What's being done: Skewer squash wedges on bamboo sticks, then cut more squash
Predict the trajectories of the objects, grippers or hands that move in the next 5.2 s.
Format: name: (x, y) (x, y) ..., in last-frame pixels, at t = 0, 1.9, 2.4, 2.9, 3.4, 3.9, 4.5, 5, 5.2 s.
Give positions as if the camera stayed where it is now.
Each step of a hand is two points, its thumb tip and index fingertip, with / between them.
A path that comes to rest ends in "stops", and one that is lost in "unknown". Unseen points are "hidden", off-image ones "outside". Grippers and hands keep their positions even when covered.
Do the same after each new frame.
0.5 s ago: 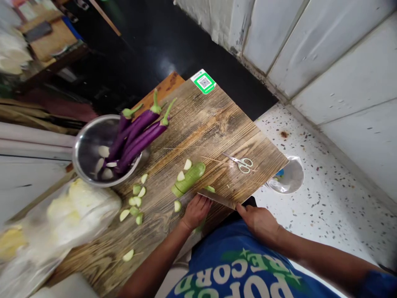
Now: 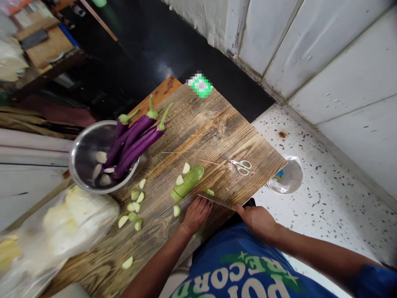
kitchen knife: (220, 202) (218, 208) (218, 202) (217, 208) (218, 203) (217, 209) (215, 200) (216, 207) (216, 210)
green squash half: (201, 228) (201, 226) (202, 219) (202, 221) (203, 221) (201, 225) (206, 207) (204, 228) (204, 229)
small squash end slice: (210, 192) (207, 198) (208, 182) stops
squash wedge: hidden hidden (208, 196) (205, 200) (223, 164) stops
squash wedge: hidden hidden hidden hidden (205, 197) (204, 201) (198, 190) (197, 187) (197, 187)
left hand: (210, 208)/(212, 201) (208, 210)/(212, 205) (207, 210)/(211, 202) (204, 213)/(210, 206) (206, 212)/(209, 205) (204, 214)/(210, 207) (205, 215)/(209, 206) (206, 214)/(208, 209) (207, 216)/(208, 210)
right hand: (245, 215)/(240, 212) (243, 217)/(241, 216) (236, 209)/(237, 208) (242, 219)/(239, 217) (233, 210)/(238, 210) (237, 215)/(238, 215) (232, 206)/(234, 205) (239, 216)/(236, 211) (238, 218)/(236, 212)

